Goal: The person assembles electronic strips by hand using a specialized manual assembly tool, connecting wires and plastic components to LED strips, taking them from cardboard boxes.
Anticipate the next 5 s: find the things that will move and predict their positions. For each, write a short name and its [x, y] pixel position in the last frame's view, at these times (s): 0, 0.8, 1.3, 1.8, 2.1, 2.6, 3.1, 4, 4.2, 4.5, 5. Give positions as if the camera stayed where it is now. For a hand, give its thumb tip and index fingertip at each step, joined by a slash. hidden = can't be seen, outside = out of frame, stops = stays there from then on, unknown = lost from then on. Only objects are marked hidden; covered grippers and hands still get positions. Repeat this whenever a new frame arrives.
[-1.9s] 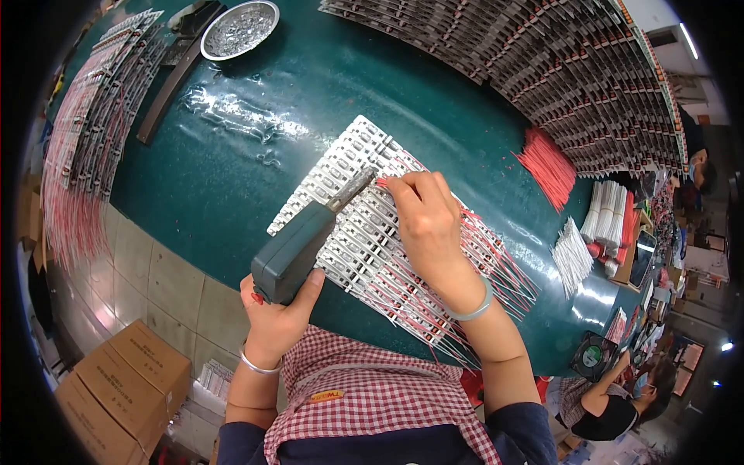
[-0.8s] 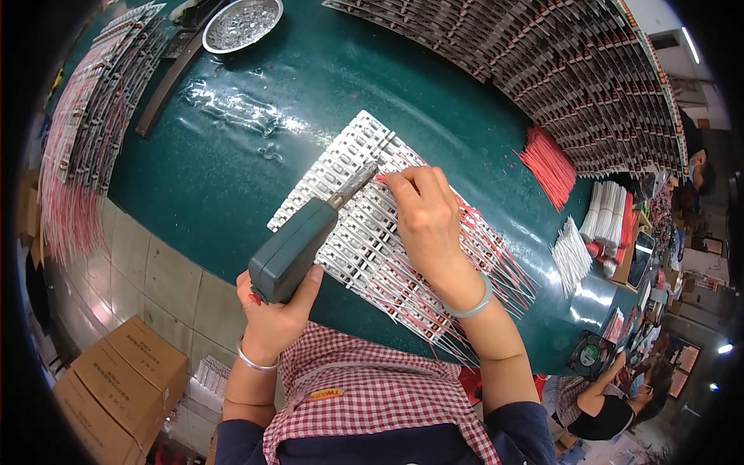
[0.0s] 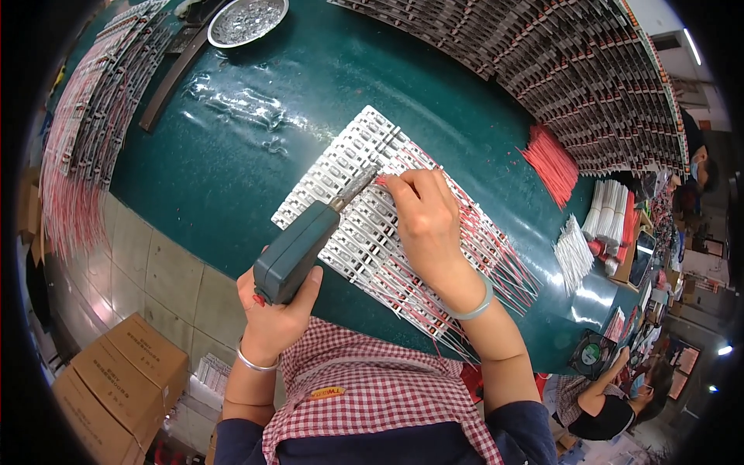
dark green soldering gun: [298, 245] [290, 249] [285, 256] [294, 256] [292, 257] [279, 266] [284, 268] [275, 273] [274, 276] [279, 278] [283, 277]
small bunch of red wires: [381, 180] [380, 180] [379, 187] [376, 189] [375, 188] [374, 194] [368, 199] [367, 199] [366, 205] [362, 208] [360, 207]
left hand: [315, 270]/[305, 255] [310, 275]/[300, 261] [308, 279]/[295, 264] [309, 280]/[301, 266] [308, 280]/[300, 267] [301, 288]/[290, 274] [302, 290]/[292, 277] [298, 296]/[288, 282] stops
right hand: [403, 199]/[393, 180] [401, 200]/[391, 181] [399, 205]/[391, 186] [395, 206]/[388, 190] [395, 206]/[388, 191] [394, 210]/[387, 194] [387, 215]/[379, 199] [386, 215]/[380, 199] [385, 221]/[380, 205] [382, 224]/[374, 207] [380, 223]/[373, 206]

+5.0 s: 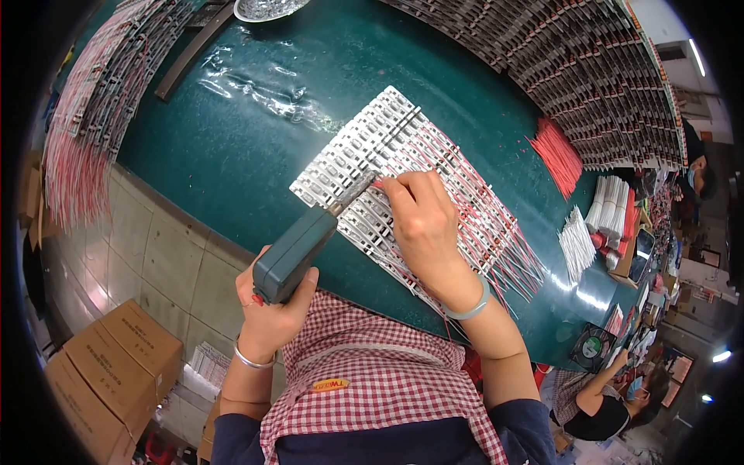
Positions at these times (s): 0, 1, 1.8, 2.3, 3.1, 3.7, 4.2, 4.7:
dark green soldering gun: [296, 249] [291, 257] [279, 265] [278, 271] [285, 271] [272, 277] [277, 278] [271, 280]
small bunch of red wires: [378, 183] [373, 190] [373, 189] [369, 197] [367, 196] [365, 199] [360, 203] [362, 205]
left hand: [311, 271]/[303, 257] [305, 280]/[296, 266] [300, 285]/[290, 272] [298, 290]/[288, 276] [301, 291]/[292, 276] [294, 294]/[284, 282] [295, 298]/[286, 283] [292, 301]/[283, 286]
right hand: [397, 200]/[391, 182] [395, 209]/[385, 191] [393, 207]/[384, 190] [384, 215]/[379, 198] [384, 214]/[377, 198] [384, 216]/[376, 201] [377, 218]/[370, 206] [379, 220]/[372, 208]

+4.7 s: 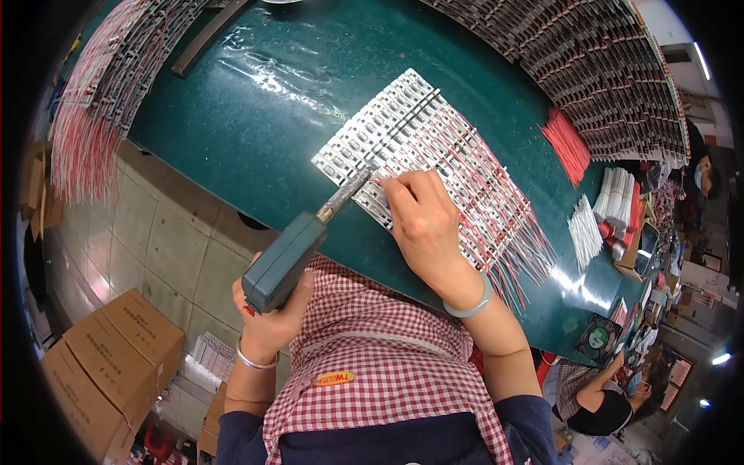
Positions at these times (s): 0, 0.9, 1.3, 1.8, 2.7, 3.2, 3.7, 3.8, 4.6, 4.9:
dark green soldering gun: [286, 256] [282, 264] [282, 265] [277, 268] [274, 274] [278, 273] [235, 244] [248, 220] [215, 229] [145, 304]
white LED panel with red and white wires: [421, 174] [421, 174] [421, 174] [421, 174] [421, 174] [421, 174] [421, 174] [421, 174] [430, 179] [330, 45]
small bunch of red wires: [380, 181] [372, 190] [371, 188] [374, 188] [370, 197] [368, 195] hidden hidden hidden hidden
left hand: [307, 277]/[298, 262] [302, 283]/[291, 269] [301, 283]/[292, 268] [300, 286]/[290, 272] [295, 292]/[285, 281] [297, 293]/[286, 278] [278, 265]/[266, 229] [285, 243]/[278, 207] [246, 238]/[232, 211] [164, 291]/[148, 282]
right hand: [397, 197]/[390, 184] [389, 207]/[381, 191] [386, 206]/[379, 190] [389, 207]/[381, 190] [378, 210]/[378, 199] [378, 209]/[377, 201] [480, 161]/[485, 153] [512, 151]/[519, 146] [482, 167]/[474, 154] [391, 11]/[376, 14]

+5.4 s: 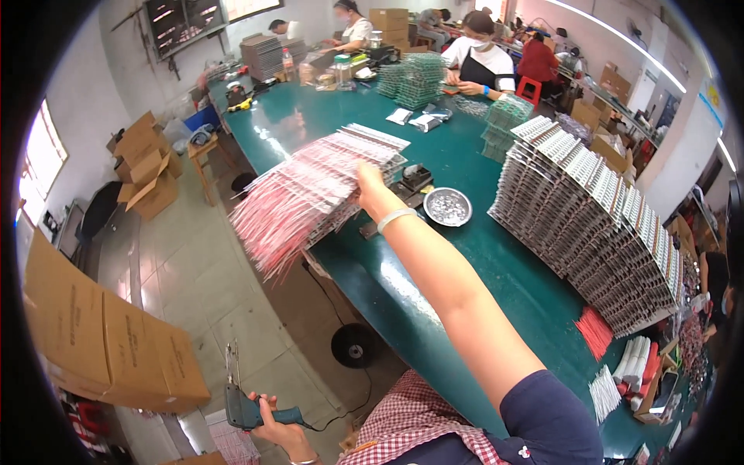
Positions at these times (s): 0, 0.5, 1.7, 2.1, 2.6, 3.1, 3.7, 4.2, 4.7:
dark green soldering gun: [239, 406] [284, 360] [376, 343] [386, 318] [387, 309] [386, 329] [434, 359] [460, 380] [484, 394]
white LED panel: [558, 149] [558, 149] [475, 345] [469, 346] stops
small bunch of white wires: hidden hidden hidden hidden [597, 386] [596, 385] [593, 383] [556, 390] [549, 389]
left hand: [254, 409]/[243, 404] [308, 364]/[294, 354] [394, 358]/[385, 339] [398, 335]/[397, 322] [400, 325]/[399, 314] [403, 348]/[396, 327] [447, 384]/[441, 352] [467, 405]/[465, 380] [489, 408]/[490, 398]
right hand: [337, 167]/[335, 175] [554, 187]/[563, 171] [468, 413]/[470, 398] [575, 399]/[584, 389] [583, 392]/[586, 386] [588, 391]/[589, 384] [563, 389]/[566, 384] [541, 388]/[542, 378] [533, 386]/[536, 374]

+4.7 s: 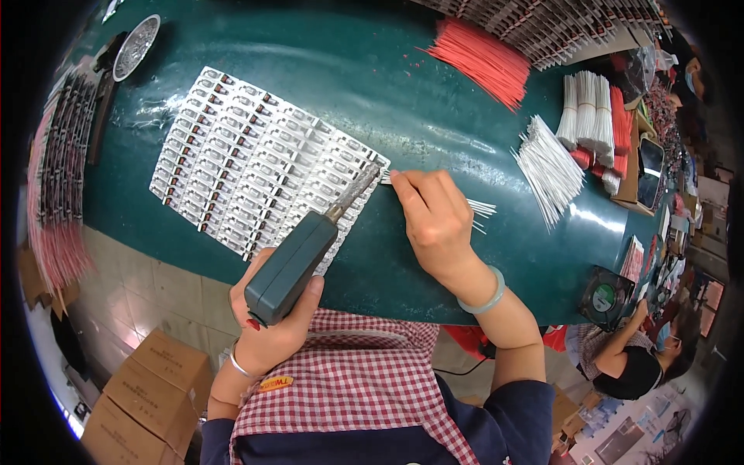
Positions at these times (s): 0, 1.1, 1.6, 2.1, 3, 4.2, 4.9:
dark green soldering gun: [293, 262] [318, 273] [288, 283] [298, 283] [290, 296] [288, 300] [288, 303]
small bunch of white wires: [439, 196] [439, 197] [437, 197] [433, 206] [433, 203] [427, 216] [421, 223]
left hand: [317, 281]/[309, 262] [325, 288]/[316, 277] [311, 295]/[301, 277] [313, 294]/[305, 279] [310, 300]/[303, 286] [309, 301]/[299, 290] [306, 307]/[296, 292]
right hand: [408, 192]/[400, 174] [405, 197]/[399, 172] [406, 193]/[401, 173] [402, 203]/[393, 184] [401, 202]/[396, 183] [395, 210]/[388, 191] [390, 218]/[382, 201]

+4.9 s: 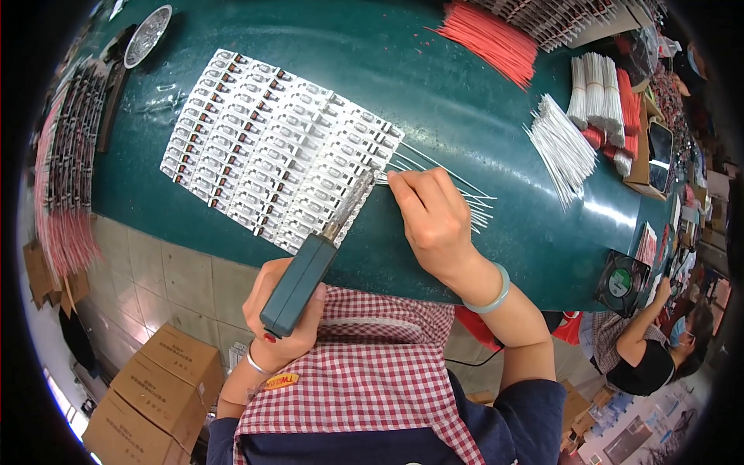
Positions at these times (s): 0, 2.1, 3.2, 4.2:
dark green soldering gun: [300, 280] [280, 283] [288, 294] [291, 301]
small bunch of white wires: [437, 196] [431, 210] [431, 206] [428, 214]
left hand: [319, 284]/[309, 269] [307, 299]/[295, 277] [312, 298]/[302, 283] [311, 302]/[301, 292]
right hand: [406, 193]/[397, 174] [400, 205]/[389, 188] [398, 205]/[389, 189] [393, 214]/[384, 197]

